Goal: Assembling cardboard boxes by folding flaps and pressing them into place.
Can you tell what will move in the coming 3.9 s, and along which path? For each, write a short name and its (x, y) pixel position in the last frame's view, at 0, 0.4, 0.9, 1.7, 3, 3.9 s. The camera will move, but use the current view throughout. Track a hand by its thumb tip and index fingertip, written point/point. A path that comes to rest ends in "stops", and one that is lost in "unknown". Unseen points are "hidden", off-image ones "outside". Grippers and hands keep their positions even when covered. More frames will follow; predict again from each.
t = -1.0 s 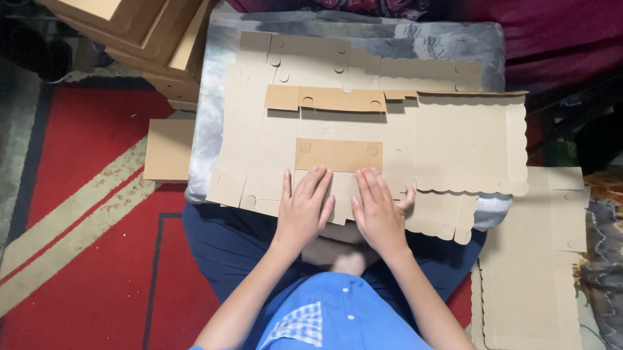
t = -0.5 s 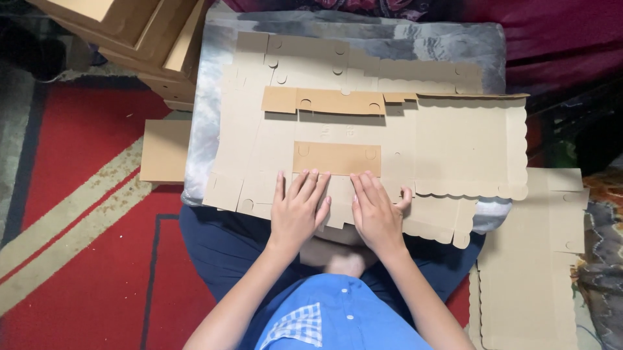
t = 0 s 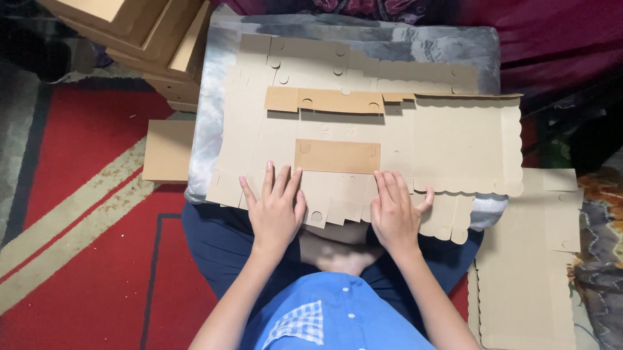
left hand: (299, 192)/(299, 171) (335, 195)/(337, 173) (328, 195)/(323, 173) (340, 195)/(339, 172) (334, 199)/(335, 175) (299, 196)/(299, 173)
right hand: (382, 196)/(377, 173) (350, 193)/(344, 174) (361, 194)/(357, 173) (356, 192)/(352, 173) (341, 197)/(341, 175) (362, 202)/(368, 179)

